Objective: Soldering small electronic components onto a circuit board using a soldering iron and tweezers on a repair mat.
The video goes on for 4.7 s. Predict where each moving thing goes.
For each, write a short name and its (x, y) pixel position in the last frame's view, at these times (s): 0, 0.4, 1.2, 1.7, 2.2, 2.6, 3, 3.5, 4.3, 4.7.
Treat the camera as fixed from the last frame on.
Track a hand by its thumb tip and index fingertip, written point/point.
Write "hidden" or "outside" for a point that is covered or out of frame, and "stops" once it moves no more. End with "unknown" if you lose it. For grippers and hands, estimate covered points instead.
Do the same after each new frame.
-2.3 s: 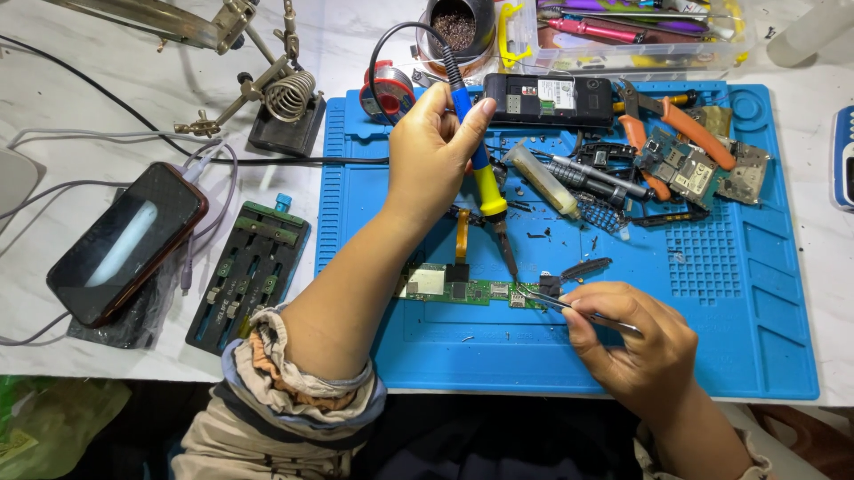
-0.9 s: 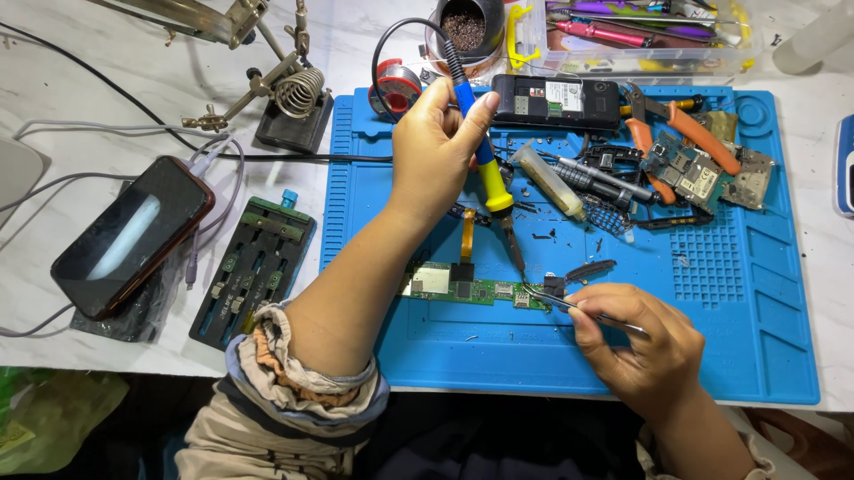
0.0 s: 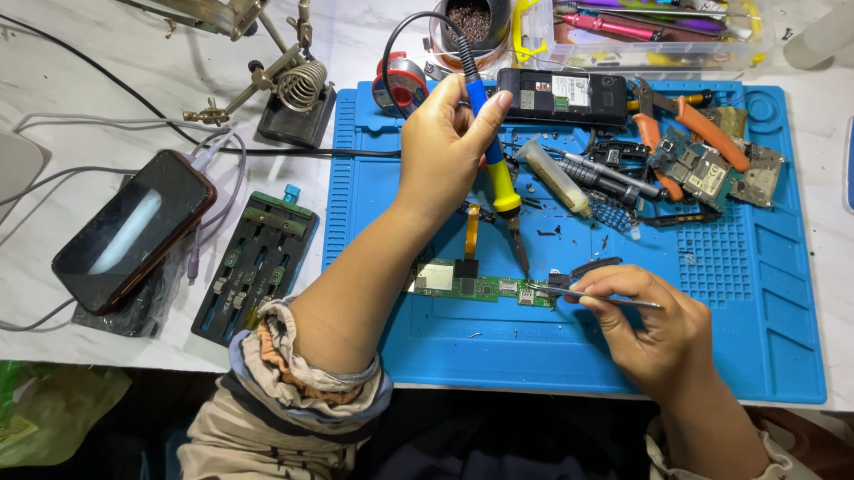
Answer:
left hand: (506, 97)/(487, 117) (511, 100)/(476, 129) (506, 99)/(469, 128) (503, 97)/(473, 124) (508, 99)/(491, 115) (507, 100)/(472, 124) (500, 96)/(468, 123) (501, 98)/(470, 125) (504, 98)/(466, 126) (507, 99)/(463, 129)
right hand: (587, 299)/(590, 293) (578, 309)/(587, 302) stops

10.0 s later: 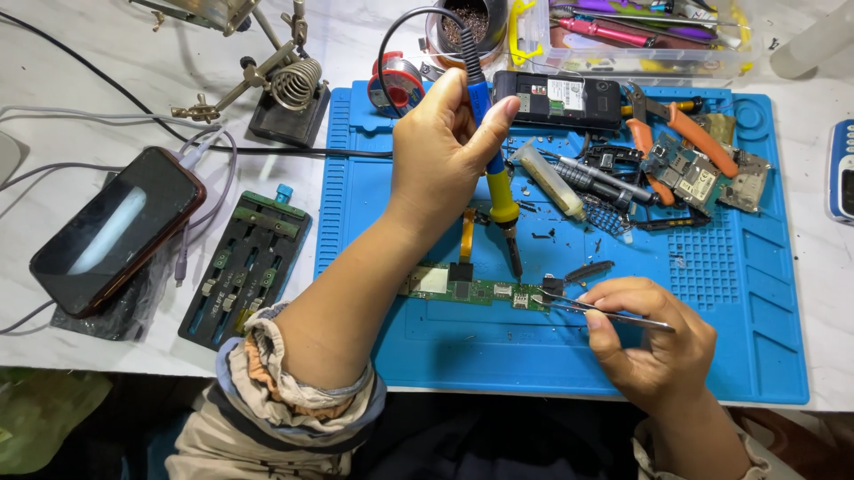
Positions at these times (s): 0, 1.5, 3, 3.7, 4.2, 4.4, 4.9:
blue and yellow soldering iron: (496, 173) (513, 158) (510, 170) (515, 176) (512, 179) stops
curved metal tweezers: (603, 313) (670, 274) (593, 307) (588, 299) (584, 302) (589, 301) (579, 310)
left hand: (515, 104)/(471, 130) (494, 102)/(504, 78) (518, 107)/(519, 97) (523, 114)/(526, 96) (521, 121)/(526, 100) (518, 115)/(520, 104) (527, 122)/(521, 109)
right hand: (593, 309)/(602, 308) (668, 268)/(680, 267) (574, 305)/(589, 304) (578, 303)/(590, 302) (569, 302)/(586, 301) (576, 300)/(590, 299) (570, 311)/(582, 311)

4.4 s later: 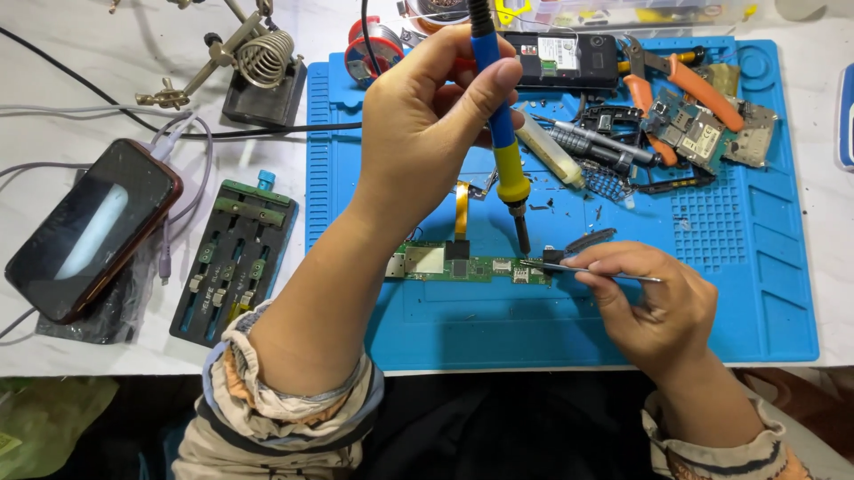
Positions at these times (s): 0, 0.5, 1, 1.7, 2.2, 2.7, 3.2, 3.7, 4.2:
blue and yellow soldering iron: (504, 147) (505, 152) (507, 151) (508, 150) (509, 150) (485, 133) (486, 131) (487, 132) (494, 140)
left hand: (509, 72)/(510, 61) (519, 80)/(511, 67) (523, 85)/(516, 69) (522, 82)/(514, 76) (521, 83)/(514, 74) (484, 68)/(479, 76) (485, 63)/(478, 71) (489, 64)/(482, 72) (499, 71)/(491, 78)
right hand: (580, 272)/(595, 270) (574, 284)/(587, 283) stops

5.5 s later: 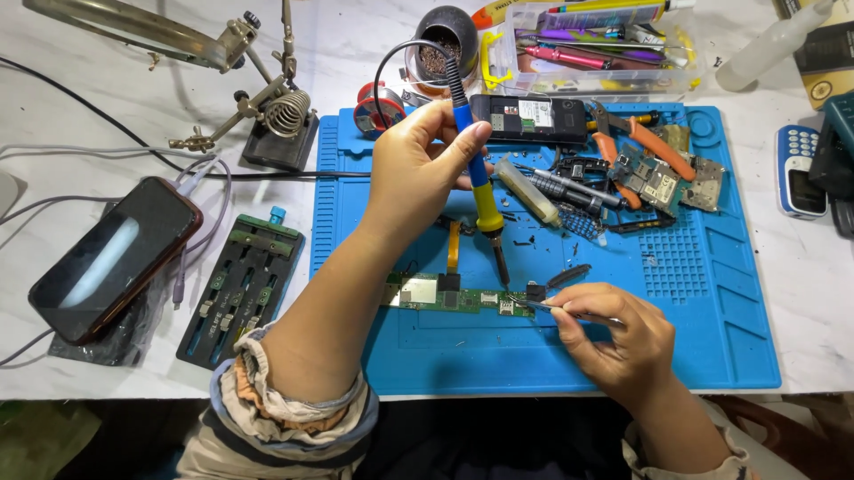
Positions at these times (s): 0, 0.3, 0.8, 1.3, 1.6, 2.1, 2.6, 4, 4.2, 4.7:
left hand: (483, 129)/(478, 137) (487, 130)/(475, 139) (486, 133)/(475, 139) (480, 133)/(460, 147) (476, 130)/(464, 141) (481, 132)/(471, 141) stops

